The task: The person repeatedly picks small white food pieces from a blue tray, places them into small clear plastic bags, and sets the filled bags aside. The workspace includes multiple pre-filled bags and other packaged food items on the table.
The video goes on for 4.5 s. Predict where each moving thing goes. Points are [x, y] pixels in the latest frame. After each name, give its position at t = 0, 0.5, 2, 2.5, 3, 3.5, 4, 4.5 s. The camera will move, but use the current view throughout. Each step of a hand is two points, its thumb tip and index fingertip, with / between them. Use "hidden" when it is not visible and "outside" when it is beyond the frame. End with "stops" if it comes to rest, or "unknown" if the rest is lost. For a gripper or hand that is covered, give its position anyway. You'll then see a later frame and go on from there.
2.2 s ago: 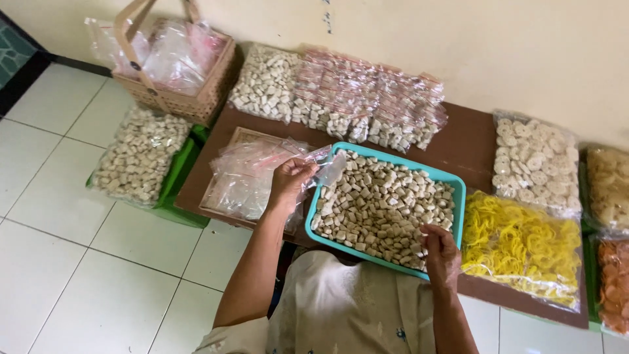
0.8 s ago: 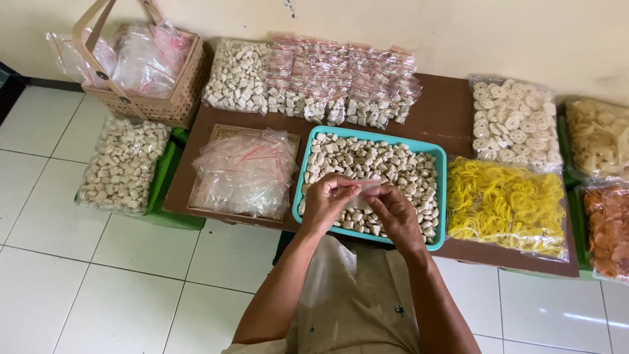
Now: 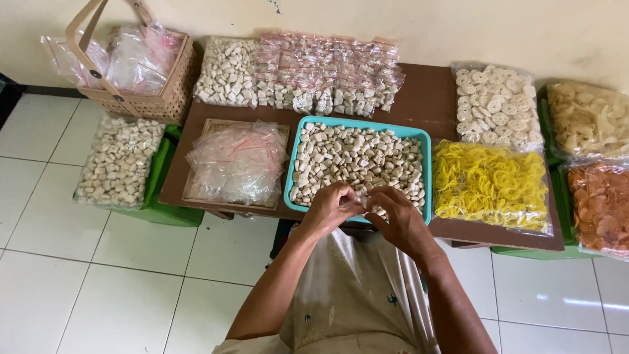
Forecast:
small clear zip bag: [359, 204] [352, 210] [312, 143] [321, 152] [348, 162] [358, 159] [354, 154] [360, 148]
left hand: [363, 208]/[355, 201] [351, 212]/[349, 207] [302, 143]/[305, 140] [314, 148]/[318, 149] [336, 160]/[344, 158] [351, 163]/[356, 164] [343, 157]/[349, 157] [346, 159]/[349, 159]
right hand: [364, 215]/[366, 210] [367, 218]/[357, 212] [297, 194]/[300, 179] [361, 174]/[363, 163] [391, 162]/[383, 155] [362, 146]/[356, 138] [377, 164]/[374, 157] [367, 139]/[370, 131]

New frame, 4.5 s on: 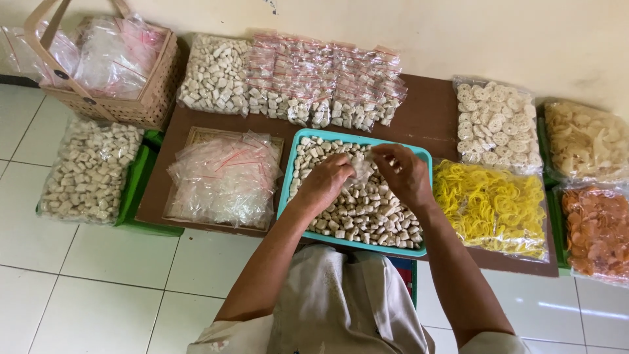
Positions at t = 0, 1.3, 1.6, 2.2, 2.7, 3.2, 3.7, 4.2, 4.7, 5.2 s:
small clear zip bag: [361, 168] [359, 172] [356, 173] [362, 181] [356, 171] [359, 173] [354, 168] [359, 168] [347, 171] [355, 167]
left hand: [346, 179]/[349, 180] [349, 180]/[352, 182] [347, 179]/[351, 183] [358, 182]/[361, 184] [346, 178]/[352, 179] [350, 182]/[352, 183] [344, 175]/[349, 177] stops
right hand: [369, 160]/[372, 152] [400, 176]/[399, 168] [389, 193]/[391, 186] [368, 174]/[364, 168] [387, 197]/[384, 187] [368, 171]/[370, 162] [365, 192]/[360, 181] [368, 168]/[367, 157] [364, 185]/[359, 186] [369, 168]/[367, 162]

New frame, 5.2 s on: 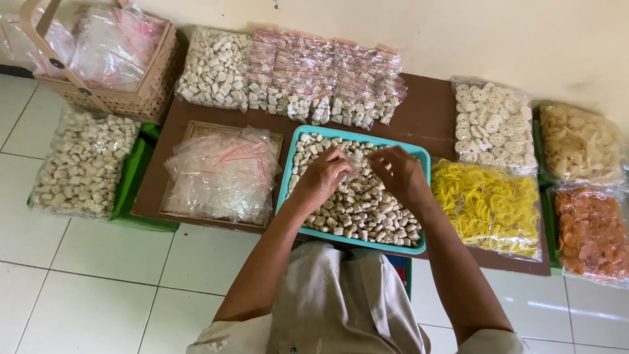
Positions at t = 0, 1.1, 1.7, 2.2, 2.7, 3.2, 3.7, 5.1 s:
small clear zip bag: [355, 164] [351, 167] [358, 180] [359, 190] [369, 192] [371, 170] [368, 165] [367, 180]
left hand: [346, 173]/[348, 175] [342, 170]/[344, 172] [357, 173]/[356, 174] [359, 174]/[360, 173] [363, 170]/[363, 171] [376, 171]/[358, 134] [370, 177]/[369, 159] [370, 167]/[370, 168]
right hand: [368, 165]/[367, 159] [370, 166]/[361, 159] [361, 162]/[362, 157] [379, 177]/[364, 164] [382, 174]/[374, 171] [379, 164]/[368, 157] [381, 169]/[376, 154] [374, 179]/[373, 172]

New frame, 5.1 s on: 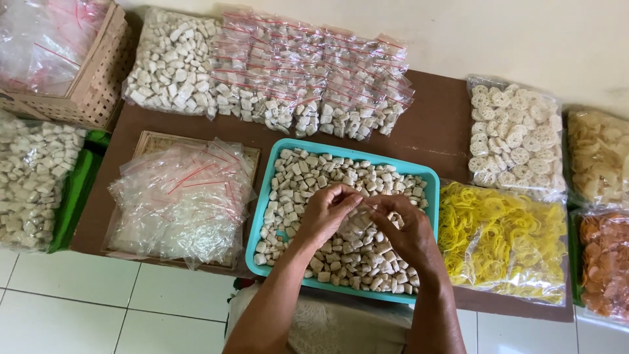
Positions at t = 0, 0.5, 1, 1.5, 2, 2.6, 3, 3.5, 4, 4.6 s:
small clear zip bag: [360, 216] [367, 206] [369, 216] [366, 211] [403, 137] [387, 127] stops
small clear zip bag: hidden hidden hidden hidden hidden hidden hidden [206, 187] [211, 188] [354, 191]
left hand: [365, 197]/[365, 197] [377, 225]/[374, 201] [384, 218]/[383, 205] [365, 193]/[367, 190] [350, 175]/[354, 170] [352, 179]/[356, 174] [328, 202]/[334, 195] [216, 193]/[199, 187] [216, 186]/[219, 186] [361, 198]/[350, 180]
right hand: [369, 214]/[368, 205] [379, 217]/[381, 200] [380, 207]/[376, 203] [374, 199]/[374, 197] [424, 132]/[426, 130] [415, 127]/[426, 113] [404, 233]/[401, 221] [405, 236]/[394, 228] [406, 236]/[395, 230] [366, 196]/[369, 184]

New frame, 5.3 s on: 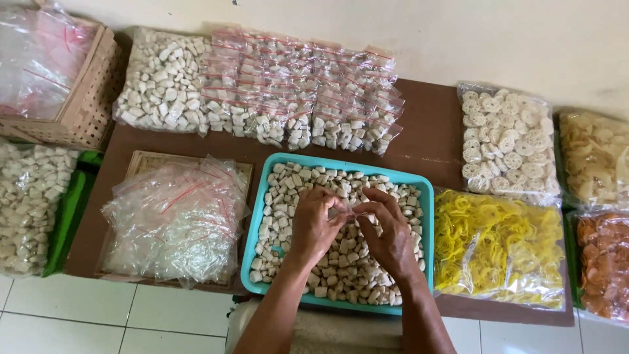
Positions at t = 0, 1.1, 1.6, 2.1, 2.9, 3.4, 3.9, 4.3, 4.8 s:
small clear zip bag: [347, 214] [341, 200] [303, 187] [336, 199] [347, 203] [345, 199] [341, 197] [349, 201] [352, 199]
left hand: [345, 214]/[340, 213] [329, 207]/[333, 207] [287, 196]/[291, 193] [322, 206]/[332, 204] [335, 214]/[342, 213] [329, 210]/[339, 207] [329, 209]/[337, 207] [337, 213]/[342, 214] [337, 212]/[347, 208]
right hand: [360, 217]/[356, 209] [363, 187]/[349, 173] [310, 184]/[310, 171] [364, 220]/[353, 209] [360, 202]/[352, 201] [359, 230]/[355, 216] [353, 209]/[354, 205] [366, 202]/[361, 196] [387, 225]/[386, 207]

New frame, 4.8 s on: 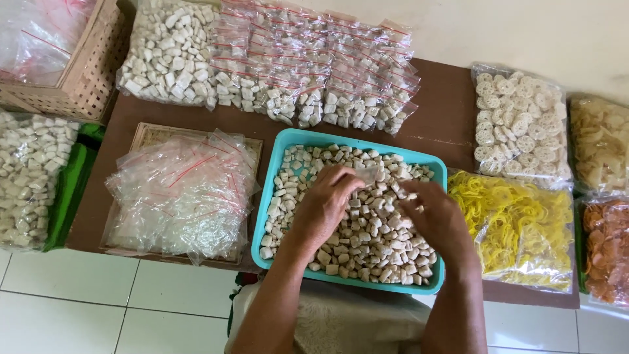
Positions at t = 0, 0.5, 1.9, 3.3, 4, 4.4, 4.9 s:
right hand: [399, 205]/[399, 187] [393, 196]/[391, 192] [389, 202]/[384, 187] [385, 215]/[380, 204] [393, 230]/[391, 215] [395, 195]/[395, 185] [386, 206]/[378, 192]

